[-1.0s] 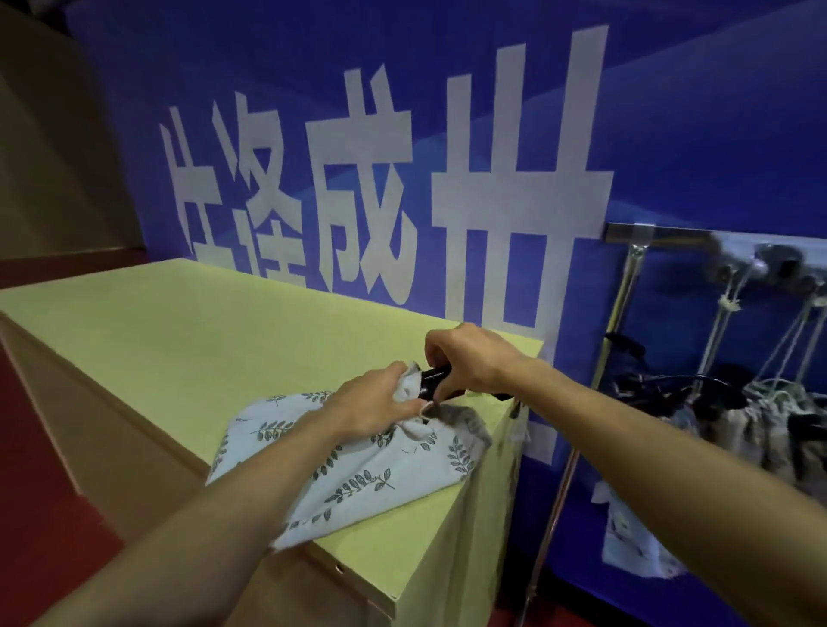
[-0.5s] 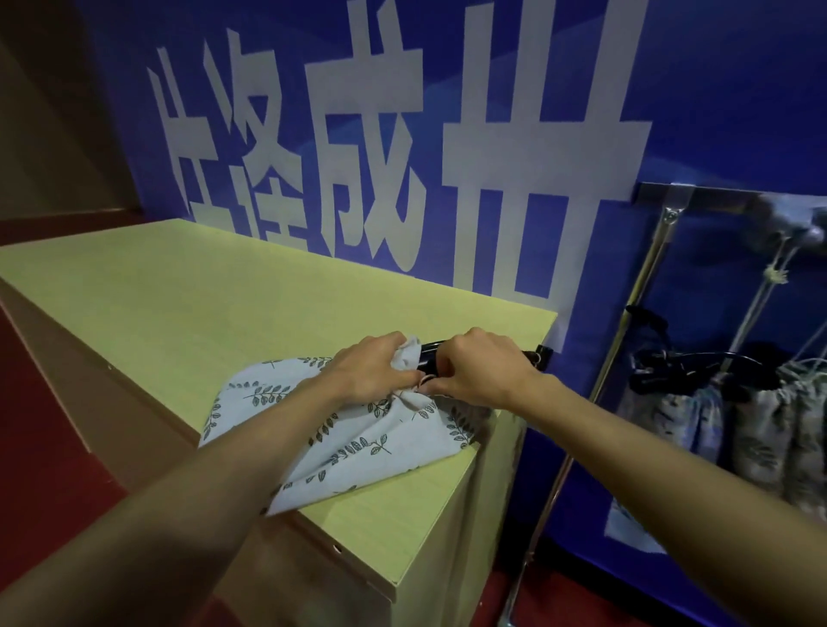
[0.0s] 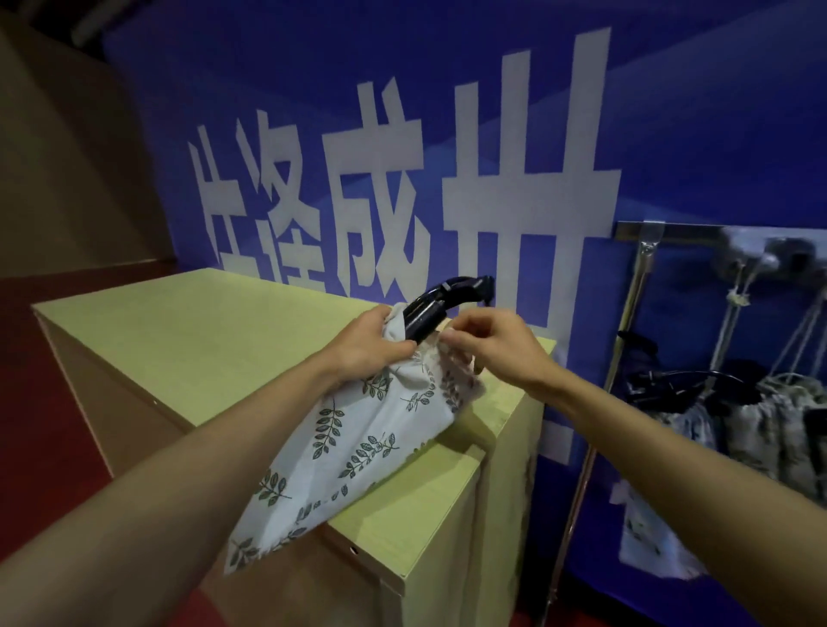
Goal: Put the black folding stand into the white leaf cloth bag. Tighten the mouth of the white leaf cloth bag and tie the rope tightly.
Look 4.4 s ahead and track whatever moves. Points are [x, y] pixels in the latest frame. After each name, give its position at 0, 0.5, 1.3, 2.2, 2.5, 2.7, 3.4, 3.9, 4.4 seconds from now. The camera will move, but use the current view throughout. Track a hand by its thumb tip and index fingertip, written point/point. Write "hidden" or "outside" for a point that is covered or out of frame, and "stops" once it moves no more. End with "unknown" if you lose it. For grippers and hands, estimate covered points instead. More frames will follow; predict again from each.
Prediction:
white leaf-print cloth bag: [349, 440] [425, 420] [439, 414] [481, 391] [584, 382] [702, 432] [822, 595] outside outside
black folding stand: [433, 309] [466, 234] [458, 226] [491, 205] [596, 177] [647, 201] hidden hidden [729, 442]
left hand: [415, 346]/[409, 328] [466, 293]/[453, 275] [466, 275]/[440, 263] [497, 253]/[480, 259] [598, 195]/[580, 240] [642, 245]/[663, 264] outside/[813, 350] outside/[821, 419] [794, 374]/[809, 397]
right hand: [443, 332]/[440, 341] [515, 289]/[523, 302] [553, 286]/[557, 265] [562, 177]/[560, 183] [681, 90]/[699, 87] [728, 96]/[746, 94] [798, 267]/[814, 283] outside [805, 325]/outside

